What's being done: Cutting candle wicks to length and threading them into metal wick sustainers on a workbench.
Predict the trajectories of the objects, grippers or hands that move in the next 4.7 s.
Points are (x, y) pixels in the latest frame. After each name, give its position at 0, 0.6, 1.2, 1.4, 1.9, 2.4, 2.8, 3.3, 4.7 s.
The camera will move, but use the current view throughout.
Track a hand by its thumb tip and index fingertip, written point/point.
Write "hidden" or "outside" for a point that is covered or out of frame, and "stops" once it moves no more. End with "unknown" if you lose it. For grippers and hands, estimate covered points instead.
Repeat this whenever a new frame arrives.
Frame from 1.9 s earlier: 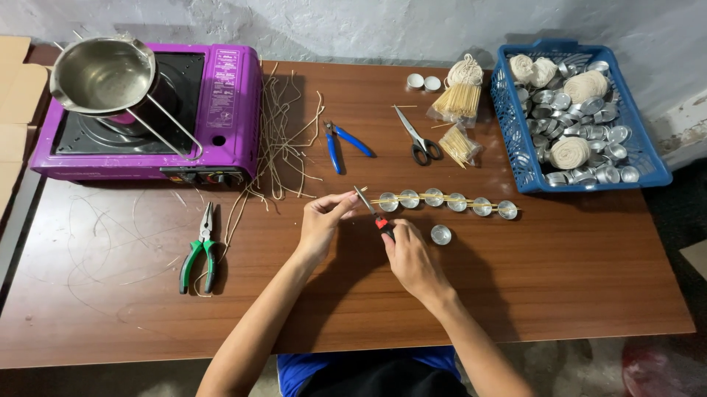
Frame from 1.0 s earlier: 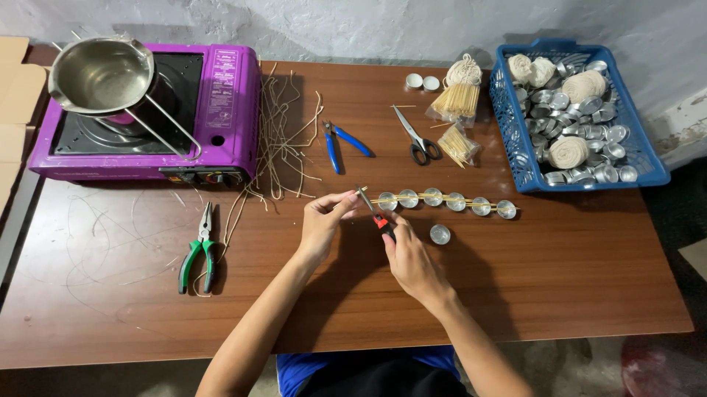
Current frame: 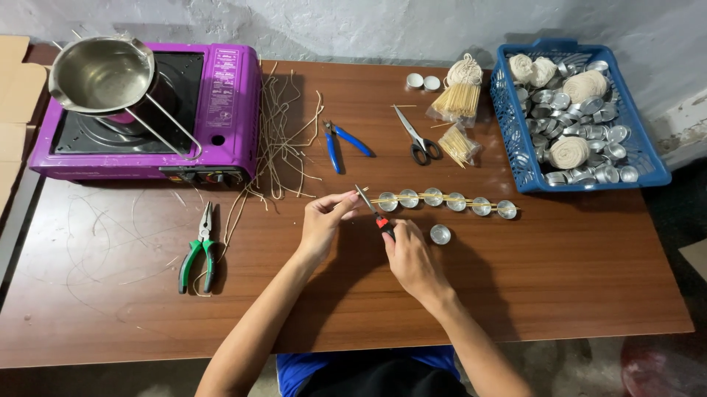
red and black pliers: (382, 222) (380, 223) (383, 220) (383, 221) (380, 221) (379, 221) (380, 222) (379, 222) (381, 124)
toothpick wick holder: (357, 193) (357, 194) (356, 191) (356, 192) (356, 194) (356, 193) (357, 194) (356, 194) (328, 186)
left hand: (360, 196)/(357, 189) (358, 196)/(356, 190) (355, 192)/(356, 189) (353, 191)/(356, 192) (355, 192)/(357, 193) (355, 193)/(357, 194) (356, 194)/(358, 194) (357, 194)/(357, 194) (329, 182)/(332, 188)
right hand: (382, 235)/(394, 228) (373, 236)/(388, 234) (384, 232)/(391, 229) (381, 232)/(387, 225) (381, 235)/(390, 230) (374, 235)/(389, 232) (375, 237)/(391, 233) (377, 236)/(393, 235) (382, 136)/(394, 126)

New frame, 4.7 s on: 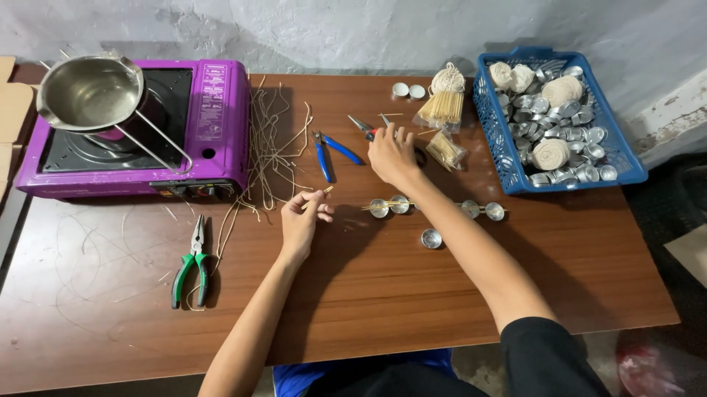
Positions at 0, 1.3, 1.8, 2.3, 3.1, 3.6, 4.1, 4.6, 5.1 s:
black-handled scissors: (404, 146) (404, 146) (404, 146) (404, 146) (404, 146) (404, 149) (363, 199) (329, 207) (328, 205)
toothpick wick holder: (320, 195) (352, 209) (358, 240) stops
long waxed wick string: (239, 205) (239, 205) (239, 205) (248, 214) (239, 205) (253, 211) stops
left hand: (321, 191)/(324, 197) (355, 213)/(355, 208) (308, 212)/(303, 207) (251, 223)/(253, 217) (298, 190)/(294, 184) (306, 178)/(310, 172) (310, 181)/(304, 176) (320, 185)/(309, 176) (321, 189)/(309, 172)
right hand: (371, 145)/(383, 135) (365, 205)/(364, 193) (370, 238)/(366, 235) (388, 207)/(388, 207) (409, 163)/(420, 152) (410, 167)/(415, 153) (364, 222)/(360, 209) (319, 218)/(325, 219) (319, 218)/(324, 222)

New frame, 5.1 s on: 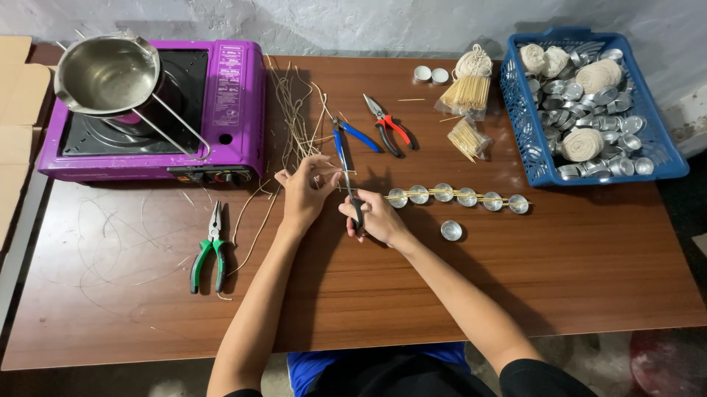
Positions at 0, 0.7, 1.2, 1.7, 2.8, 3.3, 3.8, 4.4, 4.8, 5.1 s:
black-handled scissors: (351, 194) (352, 195) (387, 190) (441, 131) (440, 142) stops
toothpick wick holder: (377, 229) (377, 229) (377, 229) (377, 229) (377, 229) (377, 229) (378, 230) (393, 201) stops
long waxed wick string: (274, 197) (275, 197) (272, 203) (268, 212) (283, 201) stops
short wick piece: hidden hidden (366, 161) (366, 161) hidden (356, 183) (357, 191) (382, 198) stops
left hand: (340, 176)/(328, 159) (344, 178)/(332, 161) (327, 176)/(323, 167) (311, 171)/(319, 171) (322, 176)/(325, 169) (359, 186)/(355, 180) (357, 185)/(355, 179) (382, 199)/(379, 189) (387, 204)/(384, 193) (388, 205)/(387, 194)
right hand: (338, 207)/(343, 210) (347, 214)/(352, 221) (381, 195)/(385, 192) (442, 150)/(443, 142) (367, 162)/(371, 161) (362, 186)/(358, 181) (382, 239)/(383, 228) (397, 214)/(396, 206) stops

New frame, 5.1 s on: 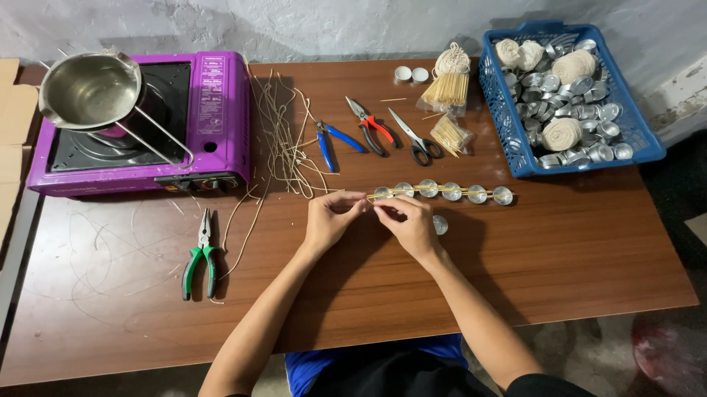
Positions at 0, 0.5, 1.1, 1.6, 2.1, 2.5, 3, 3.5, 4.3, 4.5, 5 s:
left hand: (369, 203)/(368, 193) (365, 205)/(365, 197) (369, 212)/(370, 200) (371, 212)/(371, 202) (372, 209)/(372, 203) (376, 213)/(376, 207) (368, 206)/(367, 200) stops

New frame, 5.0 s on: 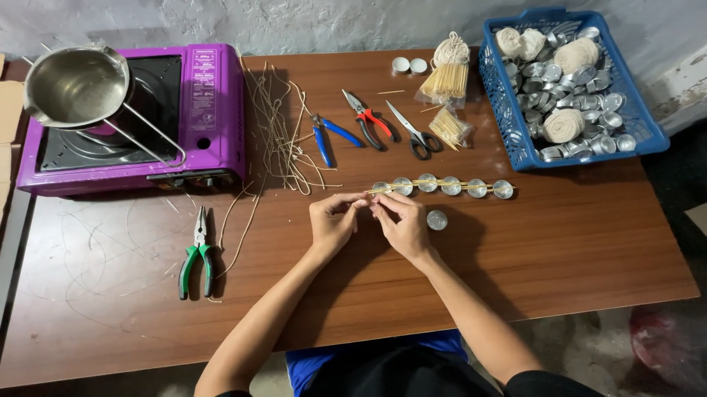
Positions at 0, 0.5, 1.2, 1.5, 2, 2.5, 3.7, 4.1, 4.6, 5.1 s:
left hand: (367, 198)/(367, 192) (361, 196)/(361, 188) (360, 194)/(357, 191) (364, 196)/(360, 192) (365, 200)/(363, 199) (366, 204)/(361, 208) (364, 199)/(365, 201) (367, 203)/(367, 201) (366, 200)/(366, 198) (372, 206)/(371, 216)
right hand: (374, 203)/(369, 199) (366, 207)/(368, 194) (369, 205)/(372, 197) (369, 208)/(369, 199) (370, 203)/(369, 199) (373, 203)/(371, 199) (381, 202)/(382, 193) (386, 199)/(383, 195) (378, 207)/(378, 191) (375, 207)/(374, 205)

